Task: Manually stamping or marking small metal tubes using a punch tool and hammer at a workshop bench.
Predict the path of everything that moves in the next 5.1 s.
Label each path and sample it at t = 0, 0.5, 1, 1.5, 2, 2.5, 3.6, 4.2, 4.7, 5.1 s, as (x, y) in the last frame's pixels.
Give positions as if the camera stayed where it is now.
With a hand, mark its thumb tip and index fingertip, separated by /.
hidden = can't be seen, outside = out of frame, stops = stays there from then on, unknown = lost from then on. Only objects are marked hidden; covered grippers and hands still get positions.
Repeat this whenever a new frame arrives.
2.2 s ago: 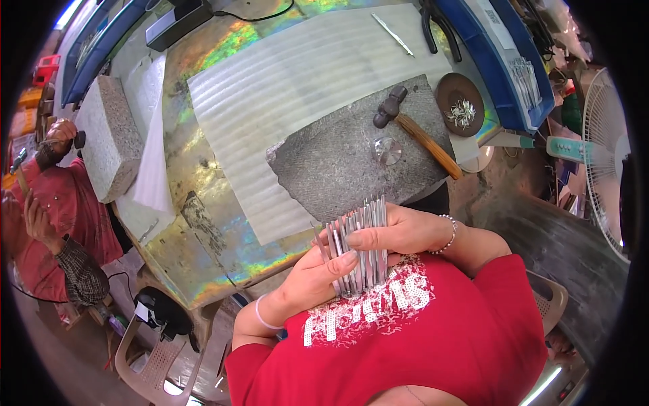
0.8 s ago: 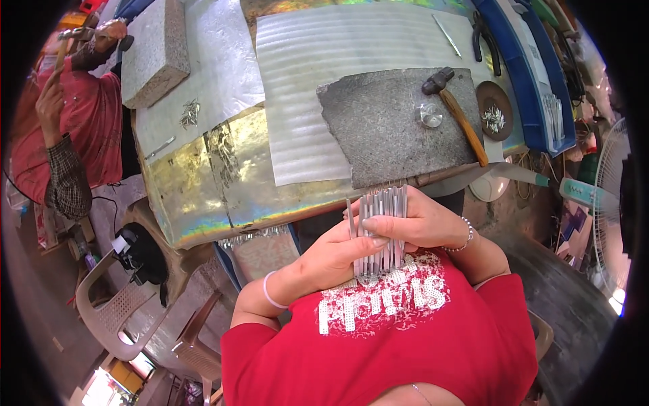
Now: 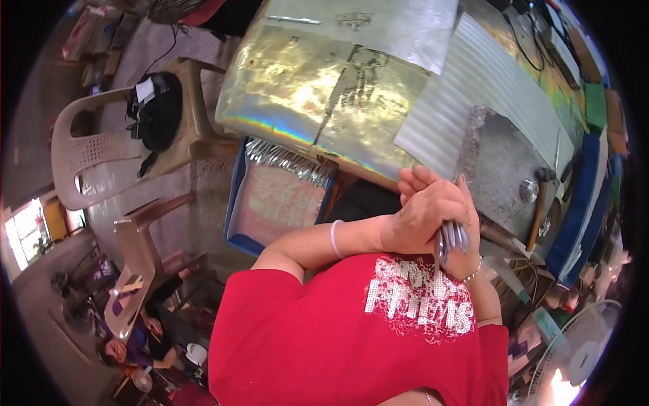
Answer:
bunch of silver metal tubes: (450, 239) (318, 202) (314, 202) (315, 202) (314, 201) (314, 201) hidden hidden hidden hidden
small bunch of silver metal tubes: hidden hidden hidden hidden hidden hidden hidden (577, 265) (562, 243) (558, 241)
left hand: (458, 219)/(460, 207) (335, 196)/(326, 187) (306, 207)/(303, 200) (306, 205)/(303, 200) (297, 201)/(296, 200) (280, 208)/(285, 217) (324, 192)/(325, 199) (484, 176)/(496, 157) (474, 161)/(482, 149) (478, 165)/(485, 155)
right hand: (464, 178)/(417, 172) (381, 191)/(358, 200) (362, 212)/(352, 212) (359, 216)/(352, 213) (399, 227)/(392, 215) (494, 246)/(492, 235) (533, 231)/(549, 222) (562, 260)/(569, 258) (554, 241)/(566, 239) (554, 237)/(560, 237)

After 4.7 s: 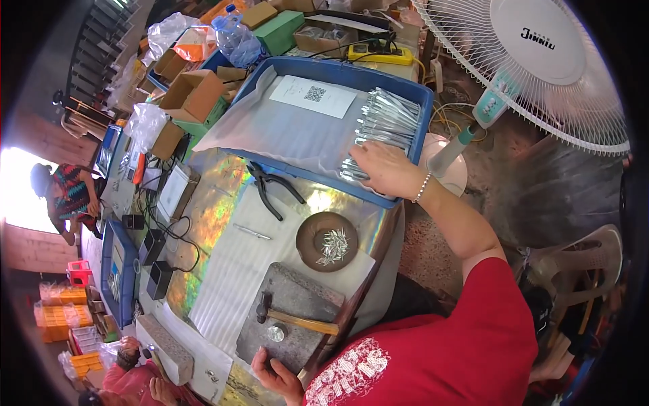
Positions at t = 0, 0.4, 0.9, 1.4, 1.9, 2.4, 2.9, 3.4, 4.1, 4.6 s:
small bunch of silver metal tubes: (363, 171) (365, 171) (365, 169) (373, 144) (217, 327) (202, 338) (209, 345) (224, 333) (229, 343) (229, 343)
wooden-handled ball-peen hammer: (294, 320) (294, 320) (294, 320) (294, 320) (294, 320) (294, 320) (294, 320) (294, 320) (285, 318) (294, 304)
left hand: (271, 362)/(264, 353) (273, 360)/(266, 353) (274, 359)/(269, 352) (274, 362)/(266, 354) (250, 336)/(209, 323) (221, 335)/(196, 328) (226, 335)/(217, 327) (234, 339)/(217, 331) (230, 346)/(220, 336) (228, 351)/(217, 341)
right hand: (365, 181)/(359, 156) (362, 180)/(361, 162) (361, 163)/(365, 150) (354, 143)/(344, 136) (217, 320)/(216, 319) (205, 338)/(206, 341) (203, 351)/(212, 348) (256, 368)/(244, 349) (297, 325)/(279, 316) (297, 307)/(277, 295)

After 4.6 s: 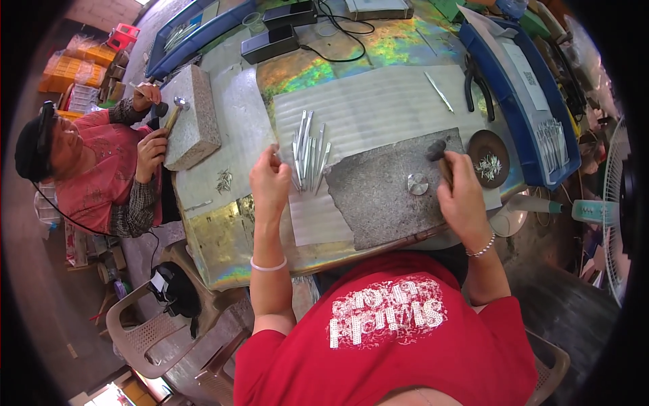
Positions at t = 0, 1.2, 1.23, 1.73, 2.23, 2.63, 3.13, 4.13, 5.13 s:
wooden-handled ball-peen hammer: (447, 176) (461, 211) (463, 211) (507, 168) (489, 150) (490, 146) (520, 174) (434, 216) (419, 231)
single silver metal tube: hidden hidden hidden (328, 202) (344, 218) (342, 214) (350, 210) (368, 207) (374, 217)
left hand: (282, 166)/(277, 147) (302, 117)/(311, 110) (301, 120)/(311, 111) (341, 206)/(344, 192) (355, 217)/(359, 205) (360, 218)/(360, 209) (364, 212)/(365, 205) (371, 213)/(384, 211) (371, 216)/(384, 214)
right hand: (446, 180)/(448, 155) (453, 216)/(448, 194) (456, 216)/(451, 194) (502, 164)/(503, 158) (488, 155)/(492, 154) (490, 154)/(493, 150) (508, 166)/(509, 164) (406, 230)/(404, 229) (393, 230)/(406, 219)

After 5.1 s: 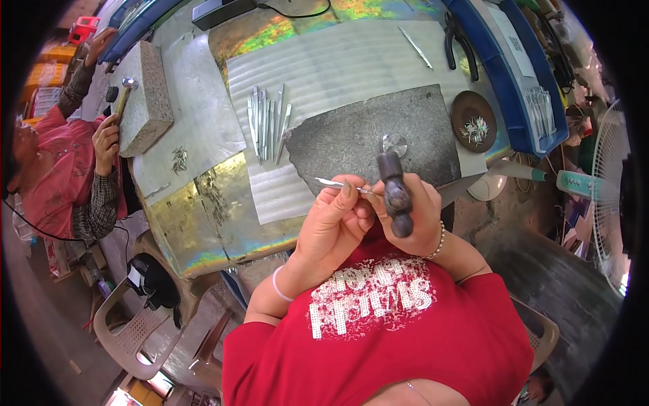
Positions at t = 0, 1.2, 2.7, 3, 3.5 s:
wooden-handled ball-peen hammer: (400, 201) (425, 161) (412, 218) (420, 187) (460, 220)
single silver metal tube: (345, 187) (324, 172) hidden hidden hidden
tiny metal pin: (373, 193) (367, 177) hidden hidden hidden
left hand: (341, 186)/(357, 182) (355, 176)/(360, 174) (379, 195)/(386, 182) (369, 190)/(377, 181) (366, 185)/(376, 180)
right hand: (368, 201)/(383, 188) (415, 165)/(408, 139) (395, 223)/(392, 203) (406, 218)/(406, 184) (449, 239)/(449, 201)

